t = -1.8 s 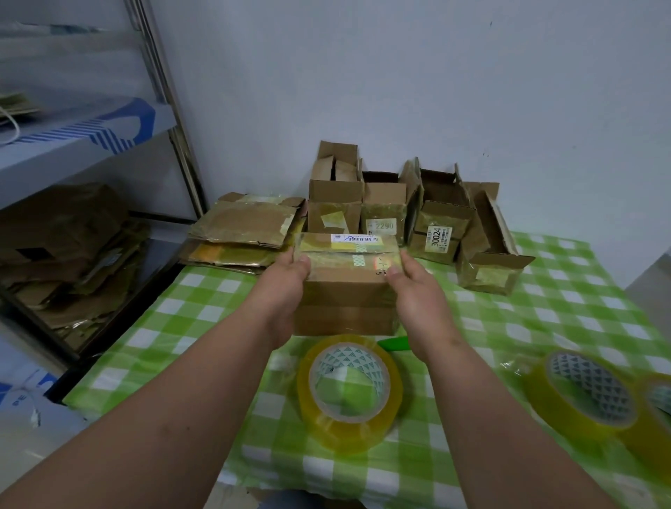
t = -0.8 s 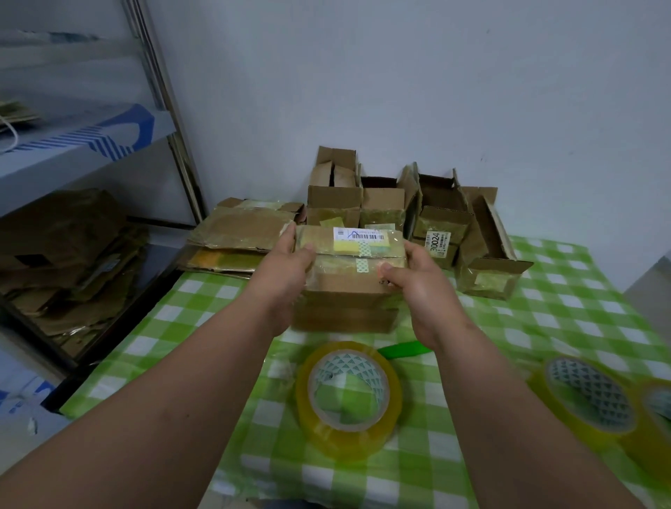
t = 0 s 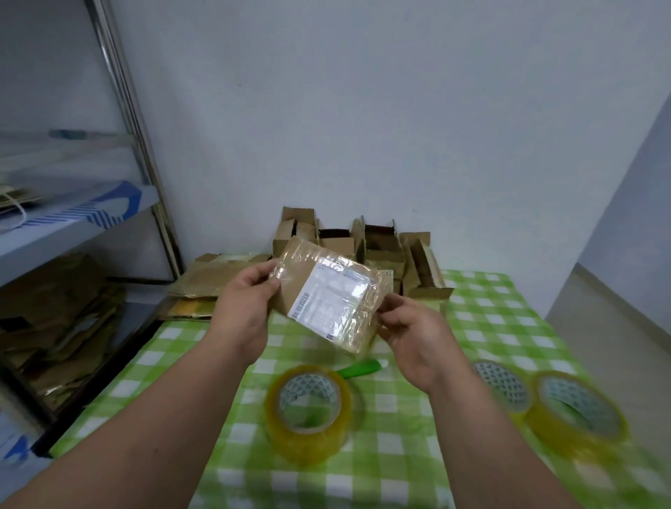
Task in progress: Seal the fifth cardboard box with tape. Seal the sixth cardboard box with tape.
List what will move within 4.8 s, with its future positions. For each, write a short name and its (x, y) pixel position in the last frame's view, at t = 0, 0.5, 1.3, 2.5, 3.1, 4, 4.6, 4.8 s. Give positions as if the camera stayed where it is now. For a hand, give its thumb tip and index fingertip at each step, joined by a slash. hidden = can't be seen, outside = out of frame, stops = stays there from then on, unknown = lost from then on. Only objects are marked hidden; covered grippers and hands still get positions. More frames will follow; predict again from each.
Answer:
small cardboard box with white label and yellow tape patch: (329, 295) (378, 293) (508, 251) (465, 265) stops
cardboard box with barcode label and red sticker: (213, 277) (213, 277) (213, 277) (213, 277) (213, 277) (203, 224) (270, 288) (295, 296)
left hand: (276, 283)/(283, 266) (351, 269)/(337, 270) (464, 249)/(452, 229) (418, 286)/(420, 261) (226, 319)/(231, 307) (183, 255)/(185, 238) (197, 282)/(216, 268) (224, 290)/(242, 272)
right hand: (379, 320)/(370, 298) (408, 313)/(410, 298) (538, 267)/(540, 263) (458, 289)/(470, 274) (303, 314)/(294, 299) (272, 308)/(266, 293) (326, 291)/(334, 269) (349, 296)/(350, 267)

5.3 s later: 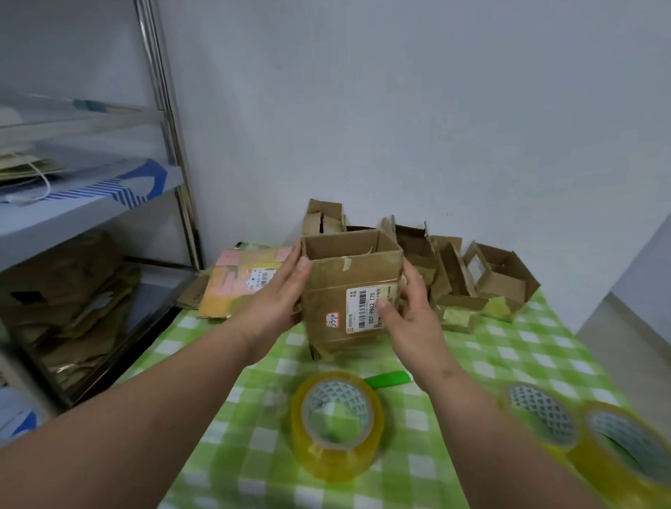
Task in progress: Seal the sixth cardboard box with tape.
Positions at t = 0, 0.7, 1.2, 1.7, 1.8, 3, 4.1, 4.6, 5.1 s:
cardboard box with barcode label and red sticker: (351, 294) (341, 312) (345, 318) stops
large clear yellowish tape roll: (337, 424) (337, 424) (337, 424) (337, 424) (337, 424) (337, 424) (354, 366) (369, 368) (366, 394)
left hand: (311, 252)/(308, 235) (316, 285)/(323, 282) (323, 294)/(306, 245) (318, 293)/(319, 276) (318, 292)/(319, 277) (269, 361)/(294, 348) (274, 308)/(276, 319) (286, 319)/(281, 344) (291, 372)/(302, 355)
right hand: (379, 300)/(397, 255) (362, 311)/(366, 298) (374, 298)/(398, 250) (374, 297)/(362, 284) (373, 296)/(359, 291) (330, 373)/(342, 388) (338, 364)/(366, 378) (362, 355)/(378, 375) (352, 394)/(367, 397)

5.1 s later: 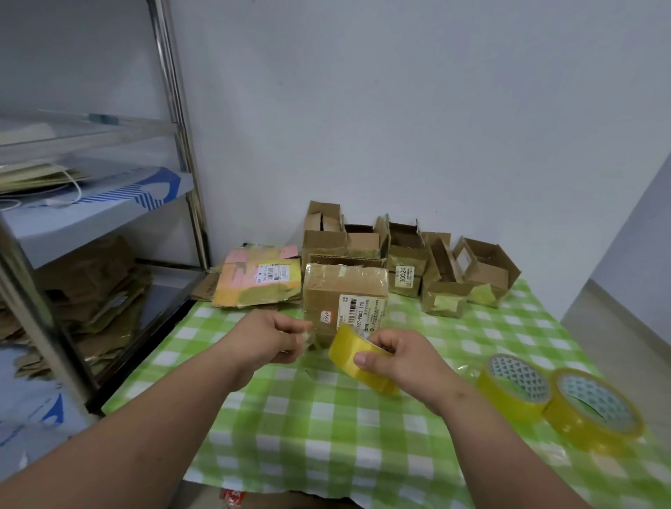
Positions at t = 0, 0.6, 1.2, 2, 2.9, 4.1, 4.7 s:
large clear yellowish tape roll: (364, 360) (293, 368) (249, 371) (256, 370) stops
smaller bright yellow tape roll: (514, 386) (514, 386) (514, 386) (514, 386) (430, 333) (412, 294) (425, 302)
left hand: (299, 345)/(308, 331) (243, 343)/(252, 339) (210, 357)/(217, 359) (337, 320)/(346, 312) (414, 315)/(417, 314) (344, 254)/(347, 267) (331, 249)/(330, 257)
right hand: (353, 359)/(365, 363) (281, 383)/(286, 364) (234, 401)/(240, 376) (438, 365)/(433, 344) (419, 351)/(417, 346) (391, 285)/(421, 294) (414, 264)/(443, 291)

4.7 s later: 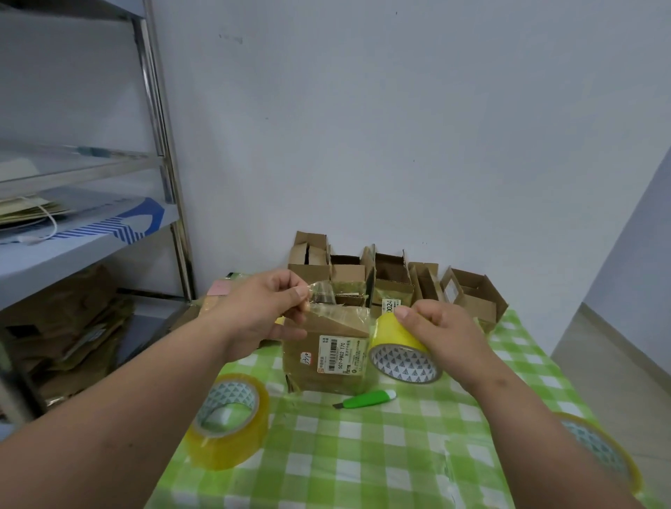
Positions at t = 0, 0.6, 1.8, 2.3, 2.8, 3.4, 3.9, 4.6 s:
smaller bright yellow tape roll: (406, 347) (397, 355) (415, 299) (411, 308) (400, 312) (396, 316) (396, 322) (395, 326)
left hand: (309, 291)/(307, 300) (351, 348)/(346, 350) (295, 262)/(302, 275) (285, 290)/(290, 296) (280, 292)/(284, 299) (291, 290)/(275, 297) (288, 310)/(275, 310) (289, 304)/(281, 319)
right hand: (394, 307)/(423, 337) (391, 361)/(393, 356) (393, 290)/(416, 301) (403, 275)/(402, 290) (381, 281)/(387, 292) (374, 290)/(377, 299) (368, 293)/(383, 303) (371, 291)/(392, 304)

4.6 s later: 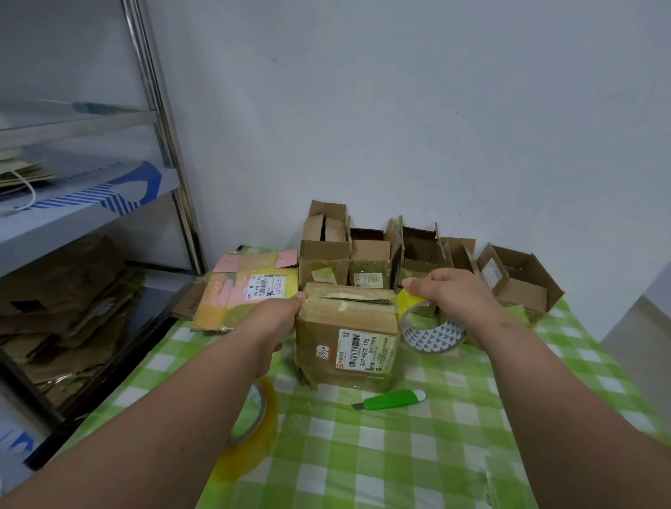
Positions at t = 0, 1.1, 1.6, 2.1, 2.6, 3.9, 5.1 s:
cardboard box with barcode label and red sticker: (347, 338) (352, 339) (357, 343) (357, 342) (362, 344) (333, 400) (359, 375)
smaller bright yellow tape roll: (430, 321) (434, 327) (434, 324) (432, 328) (438, 334) (376, 483) (361, 487)
left hand: (301, 289)/(293, 305) (318, 291)/(300, 286) (359, 285)/(366, 249) (406, 349)/(399, 285) (410, 349)/(401, 280) (328, 409)/(347, 335) (355, 364)/(373, 338)
right hand: (401, 277)/(427, 294) (402, 290)/(420, 304) (399, 292)/(417, 300) (429, 293)/(415, 297) (435, 296)/(448, 322) (384, 466)/(373, 472) (355, 459)/(376, 500)

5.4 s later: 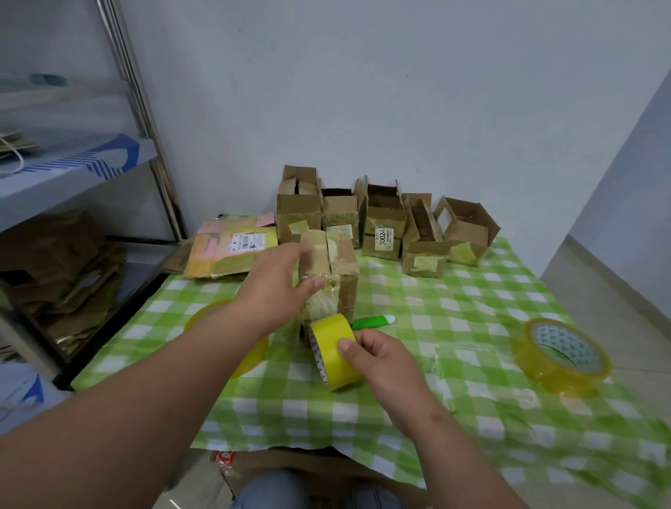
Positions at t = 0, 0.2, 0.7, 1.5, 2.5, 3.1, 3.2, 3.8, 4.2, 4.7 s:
green utility knife: (371, 322) (371, 322) (368, 330) (365, 301) (343, 306) (333, 304) (336, 303) (369, 310) (387, 331) (405, 358)
left hand: (320, 278)/(314, 253) (317, 274)/(297, 268) (325, 309)/(307, 255) (319, 306)/(304, 298) (317, 309)/(317, 312) (316, 308)/(316, 310) (314, 307)/(314, 311) (314, 305)/(314, 307) (317, 306)/(320, 312) (321, 302)/(326, 307)
right hand: (334, 336)/(351, 362) (346, 327)/(347, 351) (372, 326)/(369, 315) (370, 308)/(365, 304) (338, 300)/(336, 298) (330, 299)/(331, 297) (336, 297)/(334, 295) (368, 306)/(367, 310) (392, 328)/(390, 318) (317, 339)/(327, 356)

